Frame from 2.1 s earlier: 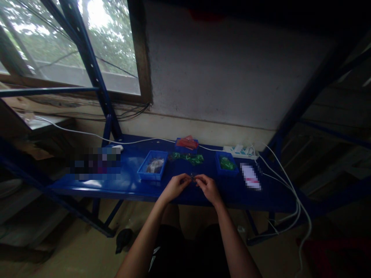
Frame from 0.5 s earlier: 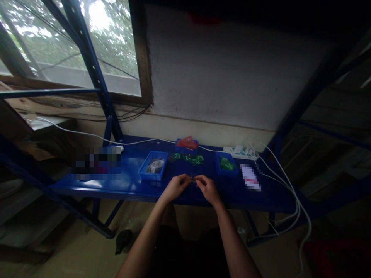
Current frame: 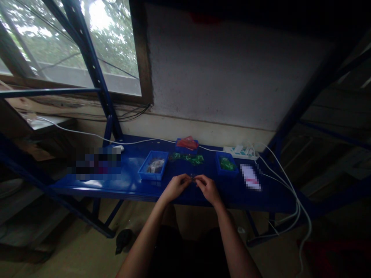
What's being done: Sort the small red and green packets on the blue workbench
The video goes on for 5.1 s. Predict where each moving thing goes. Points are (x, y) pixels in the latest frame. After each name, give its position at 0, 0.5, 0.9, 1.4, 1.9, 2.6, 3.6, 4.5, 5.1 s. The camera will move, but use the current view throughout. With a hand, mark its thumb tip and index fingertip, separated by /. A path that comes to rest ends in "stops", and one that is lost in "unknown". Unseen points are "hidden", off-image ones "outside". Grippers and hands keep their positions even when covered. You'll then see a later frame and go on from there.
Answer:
small green packet: (194, 161) (194, 161) (194, 161) (194, 161) (194, 161) (194, 161) (194, 160) (195, 178) (197, 177)
left hand: (191, 180)/(191, 183) (191, 180)/(191, 183) (191, 180)/(192, 183) (191, 179)/(191, 179) (192, 179)/(191, 185) (189, 176)/(188, 179) (193, 164)/(193, 164) (191, 171)/(189, 174) (195, 173)/(194, 177)
right hand: (197, 180)/(193, 179) (196, 180)/(193, 179) (196, 180)/(193, 179) (197, 179)/(195, 180) (199, 182)/(198, 183) (197, 180)/(193, 180) (199, 177)/(196, 175) (198, 177)/(198, 170) (200, 177)/(200, 170)

